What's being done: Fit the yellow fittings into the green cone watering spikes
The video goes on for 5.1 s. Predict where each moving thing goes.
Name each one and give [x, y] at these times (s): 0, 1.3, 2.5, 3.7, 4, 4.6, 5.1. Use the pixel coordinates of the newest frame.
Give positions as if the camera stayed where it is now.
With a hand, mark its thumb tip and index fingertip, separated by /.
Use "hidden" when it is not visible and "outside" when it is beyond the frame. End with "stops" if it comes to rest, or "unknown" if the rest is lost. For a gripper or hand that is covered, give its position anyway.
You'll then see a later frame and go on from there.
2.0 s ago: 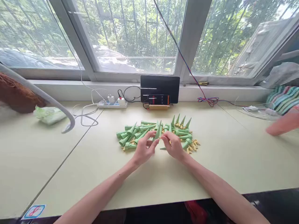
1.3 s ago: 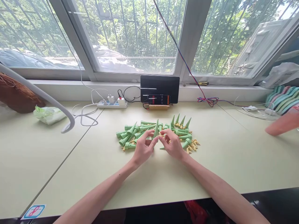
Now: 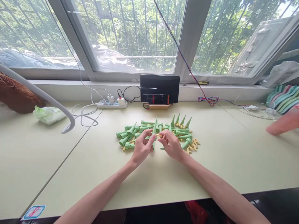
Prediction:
green cone watering spike: [155, 129] [159, 132] [160, 134] [159, 132] [155, 128] [162, 137] [156, 130]
left hand: [156, 135]/[155, 132] [158, 139]/[158, 134] [160, 141]/[160, 135] [158, 139]/[158, 134] [156, 135]/[155, 132] [160, 142]/[161, 137] [157, 137]/[156, 132]
right hand: [160, 139]/[159, 137] [162, 136]/[162, 143] [163, 135]/[166, 143] [162, 134]/[164, 143] [158, 139]/[158, 136] [164, 135]/[166, 143] [159, 137]/[159, 136]

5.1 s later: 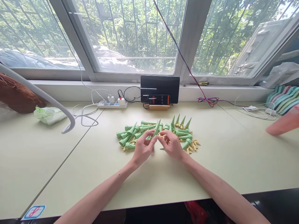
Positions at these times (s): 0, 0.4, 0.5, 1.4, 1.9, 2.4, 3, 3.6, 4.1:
green cone watering spike: [156, 130] [158, 134] [158, 134] [160, 137] [157, 131] [159, 133] [156, 129] [162, 137] [157, 131]
left hand: [157, 137]/[156, 132] [158, 140]/[159, 134] [158, 139]/[159, 134] [159, 142]/[161, 136] [158, 138]/[156, 133] [158, 141]/[159, 134] [156, 136]/[155, 132] [159, 143]/[162, 136] [157, 138]/[156, 132]
right hand: [159, 138]/[159, 136] [161, 136]/[162, 145] [161, 136]/[163, 145] [164, 135]/[166, 144] [159, 137]/[158, 134] [162, 136]/[163, 144] [159, 138]/[159, 137] [163, 135]/[166, 143] [159, 137]/[160, 136]

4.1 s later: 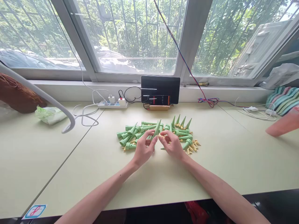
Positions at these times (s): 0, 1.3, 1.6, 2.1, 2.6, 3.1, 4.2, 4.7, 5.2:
green cone watering spike: [157, 131] [156, 129] [159, 131] [158, 130] [157, 129] [159, 131] [160, 136] [156, 129] [159, 132]
left hand: [157, 138]/[156, 132] [156, 136]/[156, 132] [158, 139]/[158, 133] [158, 138]/[157, 133] [157, 137]/[157, 132] [158, 139]/[158, 133] [160, 141]/[161, 137] [156, 137]/[156, 132] [157, 138]/[159, 132]
right hand: [160, 137]/[160, 136] [159, 140]/[159, 138] [162, 138]/[162, 142] [162, 135]/[161, 138] [161, 137]/[161, 138] [161, 136]/[162, 143] [163, 135]/[167, 144] [160, 138]/[160, 136] [160, 136]/[160, 144]

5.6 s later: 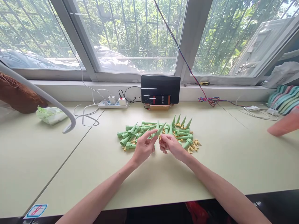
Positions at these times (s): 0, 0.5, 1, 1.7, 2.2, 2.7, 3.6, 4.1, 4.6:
right hand: [161, 134]/[162, 144] [159, 138]/[159, 138] [161, 135]/[164, 142] [161, 135]/[161, 139] [160, 138]/[158, 139] [160, 136]/[161, 143] [159, 138]/[160, 139] [162, 135]/[164, 144] [159, 135]/[160, 140]

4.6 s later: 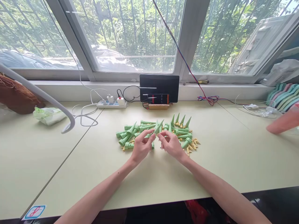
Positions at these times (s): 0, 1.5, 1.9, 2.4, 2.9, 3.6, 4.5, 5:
left hand: [156, 135]/[156, 131] [157, 135]/[158, 131] [157, 137]/[159, 132] [157, 138]/[160, 133] [156, 136]/[158, 132] [156, 136]/[157, 134] [157, 135]/[158, 135] [159, 138]/[156, 147]
right hand: [158, 135]/[159, 139] [158, 138]/[160, 141] [159, 138]/[160, 143] [161, 134]/[161, 143] [159, 135]/[159, 143] [158, 137]/[160, 146] [159, 139]/[162, 146] [158, 141]/[166, 147]

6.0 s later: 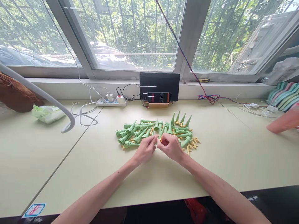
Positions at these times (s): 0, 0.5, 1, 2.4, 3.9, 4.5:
green cone watering spike: [162, 131] [161, 130] [159, 129] [157, 142] stops
yellow valve fitting: [161, 139] [162, 138] [161, 136] [162, 145] stops
left hand: [159, 137]/[156, 146] [158, 136]/[156, 145] [159, 138]/[159, 132] [162, 144]/[157, 146] [149, 137]/[152, 139] [149, 137]/[151, 141]
right hand: [159, 141]/[167, 145] [159, 139]/[166, 144] [161, 134]/[162, 138] [167, 129]/[166, 134] [163, 131]/[163, 136] [164, 130]/[164, 136]

